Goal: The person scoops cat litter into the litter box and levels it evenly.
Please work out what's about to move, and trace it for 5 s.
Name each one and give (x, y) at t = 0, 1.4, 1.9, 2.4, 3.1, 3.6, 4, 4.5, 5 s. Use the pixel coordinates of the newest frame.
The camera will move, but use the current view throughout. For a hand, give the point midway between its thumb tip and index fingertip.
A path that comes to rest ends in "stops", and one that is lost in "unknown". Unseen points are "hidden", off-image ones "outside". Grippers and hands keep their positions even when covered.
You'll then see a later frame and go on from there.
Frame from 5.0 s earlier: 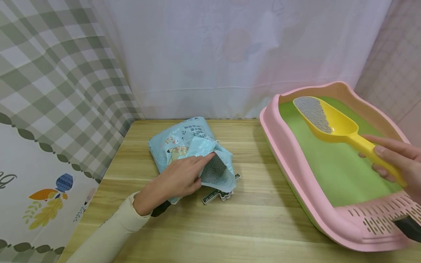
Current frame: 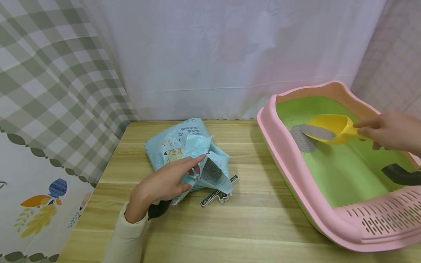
yellow plastic scoop: hidden (318, 130) (332, 139) (338, 134) (333, 135) (317, 147) (301, 158) (277, 176) (248, 184)

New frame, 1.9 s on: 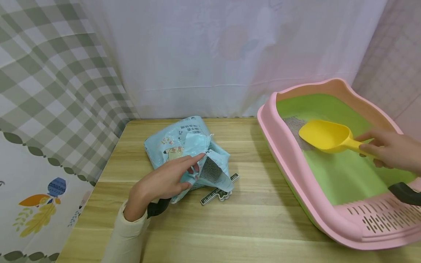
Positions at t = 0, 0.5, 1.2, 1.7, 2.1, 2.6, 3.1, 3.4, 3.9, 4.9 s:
yellow plastic scoop: (333, 137) (339, 132) (334, 133) (318, 145) (302, 157) (278, 175) (248, 183) (243, 175) (234, 178) (229, 173)

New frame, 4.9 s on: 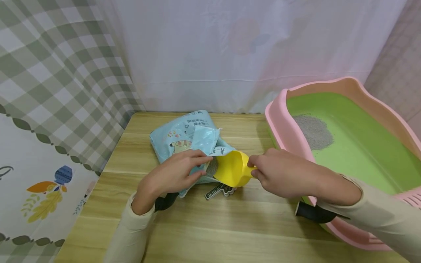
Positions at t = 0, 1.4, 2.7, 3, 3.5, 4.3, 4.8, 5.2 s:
yellow plastic scoop: (237, 169) (227, 169) (234, 176) (238, 178) (243, 180) (247, 182) (250, 184) (255, 186)
right hand: (246, 174) (236, 175) (247, 186) (255, 189) (265, 193) (274, 197) (280, 202) (289, 204)

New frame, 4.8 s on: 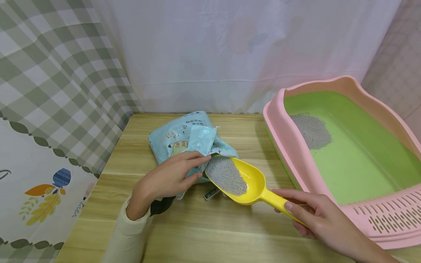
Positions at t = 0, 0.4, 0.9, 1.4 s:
yellow plastic scoop: (249, 184) (253, 186) (265, 183) (281, 171)
right hand: (278, 202) (287, 204) (310, 197) (333, 182)

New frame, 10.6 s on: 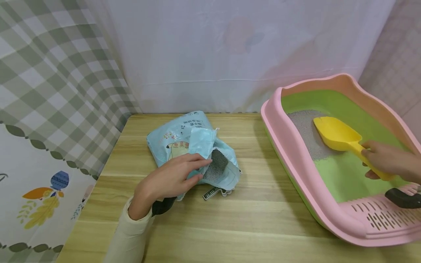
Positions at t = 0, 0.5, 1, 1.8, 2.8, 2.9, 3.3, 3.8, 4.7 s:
yellow plastic scoop: hidden hidden hidden (316, 132) (262, 176) (258, 181) (244, 178) (235, 172) (225, 173)

